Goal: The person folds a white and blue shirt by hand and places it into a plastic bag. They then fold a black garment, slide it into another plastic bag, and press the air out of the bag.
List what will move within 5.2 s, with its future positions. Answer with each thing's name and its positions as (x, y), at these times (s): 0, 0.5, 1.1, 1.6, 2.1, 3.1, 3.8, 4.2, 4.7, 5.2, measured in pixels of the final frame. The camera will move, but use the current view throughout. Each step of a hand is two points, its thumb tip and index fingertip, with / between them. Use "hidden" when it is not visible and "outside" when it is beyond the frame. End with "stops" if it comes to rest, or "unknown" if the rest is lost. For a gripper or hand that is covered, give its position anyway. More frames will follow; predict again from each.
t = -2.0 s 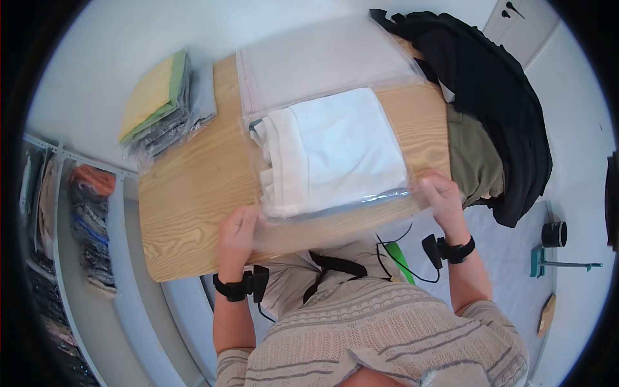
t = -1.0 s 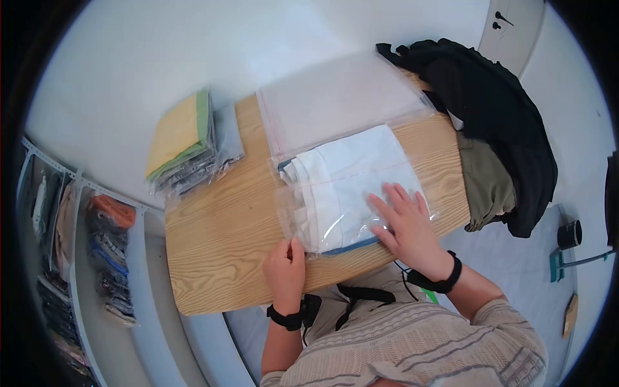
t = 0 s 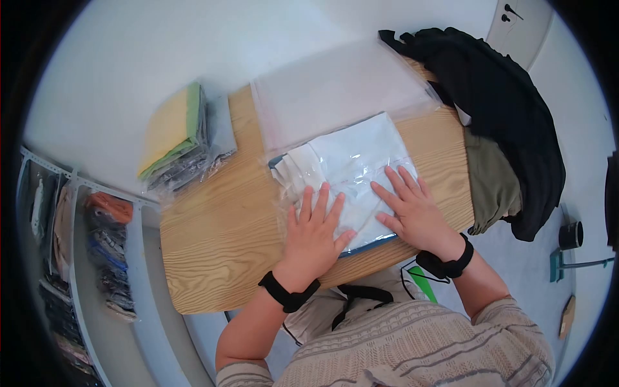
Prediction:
white and blue shirt in clear plastic bag: (346, 181) (343, 186) (348, 184) (345, 185) (348, 185) (349, 200) (333, 201) (327, 205) (332, 208) (332, 211)
left hand: (350, 233)/(339, 196) (344, 231)/(337, 196) (328, 224)/(329, 172) (330, 224)/(329, 175) (297, 229)/(295, 183) (286, 264)/(294, 247) (265, 252)/(255, 223) (234, 212)/(247, 214) (266, 218)/(277, 221) (282, 227)/(289, 218)
right hand: (381, 218)/(376, 186) (386, 214)/(376, 181) (389, 197)/(366, 175) (387, 195)/(366, 176) (386, 195)/(365, 173) (415, 193)/(400, 162) (394, 180)/(386, 165) (384, 159)/(375, 170) (390, 183)/(385, 184) (391, 180)/(386, 185)

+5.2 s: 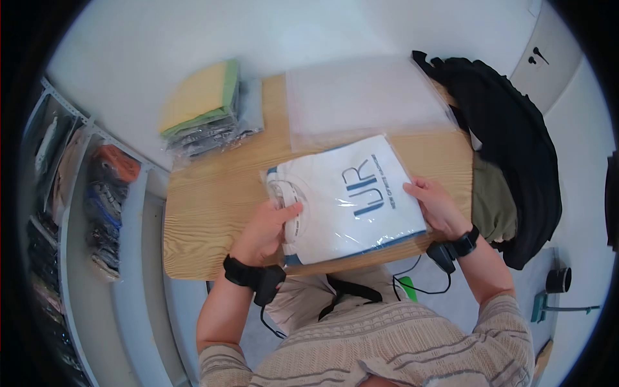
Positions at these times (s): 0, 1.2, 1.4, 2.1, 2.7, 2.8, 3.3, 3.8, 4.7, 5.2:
white and blue shirt in clear plastic bag: (345, 201) (199, 90) stops
black ribbed long-sleeve top: (509, 126) (509, 126) (509, 126) (509, 126) (509, 126) (511, 123) (507, 119) (541, 125) (347, 173) (344, 177)
left hand: (300, 204)/(307, 199) (184, 109)/(185, 113) (185, 108)/(187, 110) (186, 142)/(189, 139) (220, 145)/(225, 143) (221, 146)/(226, 143) (222, 145)/(227, 143) (231, 137)/(236, 136) (323, 205)/(338, 163) (316, 193)/(321, 169)
right hand: (405, 183)/(399, 187) (433, 210)/(436, 195) (433, 211)/(435, 197) (425, 213)/(428, 197) (508, 146)/(507, 138) (533, 135)/(541, 131) (542, 133)/(546, 132) unknown

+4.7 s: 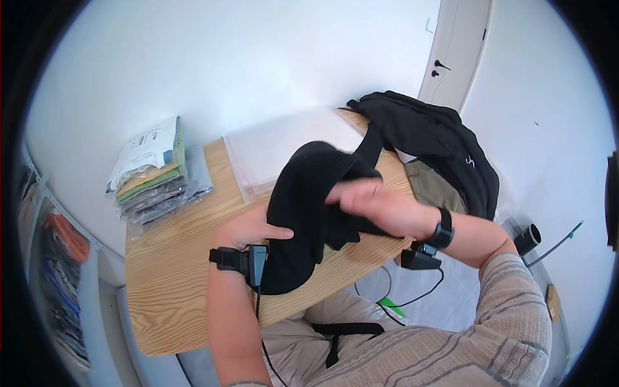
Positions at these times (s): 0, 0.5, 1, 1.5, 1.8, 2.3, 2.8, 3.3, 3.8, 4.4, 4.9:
black ribbed long-sleeve top: (308, 198) (302, 211) (285, 225) (284, 223) (304, 200) (337, 226) (341, 227) (332, 231) (315, 202) (311, 204) (322, 200)
left hand: (293, 233)/(295, 197) (281, 230)/(278, 209) (253, 229)/(251, 220) (249, 224)/(249, 207) (230, 208)/(232, 177) (248, 230)/(243, 195) (267, 229)/(272, 203) (269, 223)/(266, 213) (236, 190)/(230, 186) (238, 229)/(226, 219) (221, 217)/(211, 199)
right hand: (353, 199)/(337, 201) (375, 209)/(372, 195) (366, 281)/(352, 269) (345, 210)/(335, 208) (404, 150)/(394, 150) (409, 209)/(408, 202) (377, 187)/(375, 183) (336, 165)/(345, 182) (349, 89)/(346, 91) (351, 179)/(349, 159) (376, 167)/(371, 158)

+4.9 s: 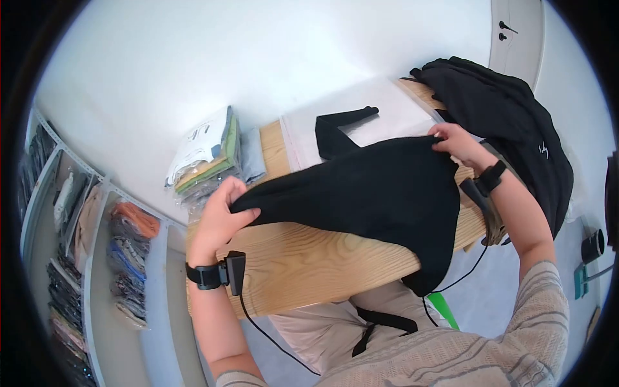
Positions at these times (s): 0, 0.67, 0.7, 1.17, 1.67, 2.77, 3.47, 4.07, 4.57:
black ribbed long-sleeve top: (363, 192) (357, 218) (358, 219) (356, 221) (339, 220) (358, 224) (357, 240) (342, 221) (360, 213)
left hand: (254, 212)/(243, 197) (297, 290)/(292, 257) (300, 295)/(294, 261) (312, 301)/(295, 272) (313, 303)/(295, 273) (307, 311)/(294, 284) (271, 315)/(278, 300) (250, 254)/(250, 262) (406, 282)/(414, 264)
right hand: (433, 151)/(428, 140) (456, 215)/(450, 192) (455, 221)/(448, 199) (398, 139)/(389, 139) (335, 79)/(333, 82) (446, 255)/(443, 236) (464, 247)/(444, 242) (453, 192)/(444, 191) (434, 195)/(434, 195)

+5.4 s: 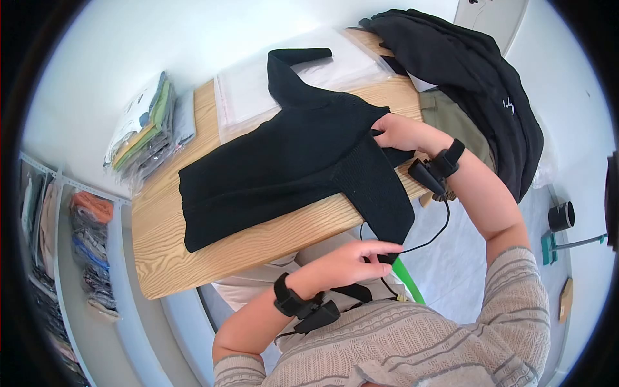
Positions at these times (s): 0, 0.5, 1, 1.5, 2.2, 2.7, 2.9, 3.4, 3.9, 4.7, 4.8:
black ribbed long-sleeve top: (295, 164) (311, 151) (302, 157) (297, 163) (293, 162) (289, 165) (285, 165) stops
left hand: (390, 268)/(402, 249) (272, 190)/(272, 163) (251, 214)/(242, 180) (180, 205)/(179, 171) (202, 188)/(204, 174) (175, 183)/(181, 169) (171, 174)/(180, 158) (205, 222)/(212, 208) (182, 232)/(197, 209) (153, 199)/(153, 179) (165, 190)/(166, 174)
right hand: (370, 144)/(373, 145) (404, 117)/(397, 116) (398, 151)/(403, 144) (396, 153)/(404, 143) (350, 195)/(337, 174) (328, 200)/(329, 161) (312, 206)/(316, 165) (383, 161)/(369, 138) (406, 161)/(373, 143) (371, 91)/(357, 84) (346, 90)/(342, 80)

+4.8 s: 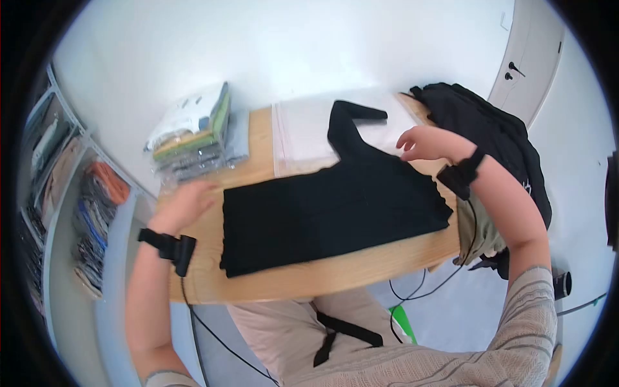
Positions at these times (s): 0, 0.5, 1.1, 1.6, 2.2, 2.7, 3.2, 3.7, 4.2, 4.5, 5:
black ribbed long-sleeve top: (337, 208) (333, 211) (340, 222) (347, 223) (373, 221) (386, 217) (361, 221) (355, 225) (354, 224) (356, 229) (370, 218)
left hand: (212, 202)/(215, 186) (236, 197)/(243, 186) (229, 231)/(238, 221) (249, 173)/(270, 155) (370, 144)/(385, 140) (353, 159)/(359, 147) (291, 282)/(291, 262) (249, 217)/(250, 208) (251, 210)/(250, 193) (367, 227)/(385, 196) (377, 248)/(390, 216)
right hand: (405, 159)/(400, 148) (378, 160)/(380, 148) (410, 199)/(412, 186) (422, 191)/(415, 187) (428, 198)/(426, 187) (432, 197)/(429, 186) (438, 199)/(429, 185) (428, 185)/(427, 185) (427, 182)/(429, 185) (426, 181)/(429, 185) (430, 188)/(430, 186)

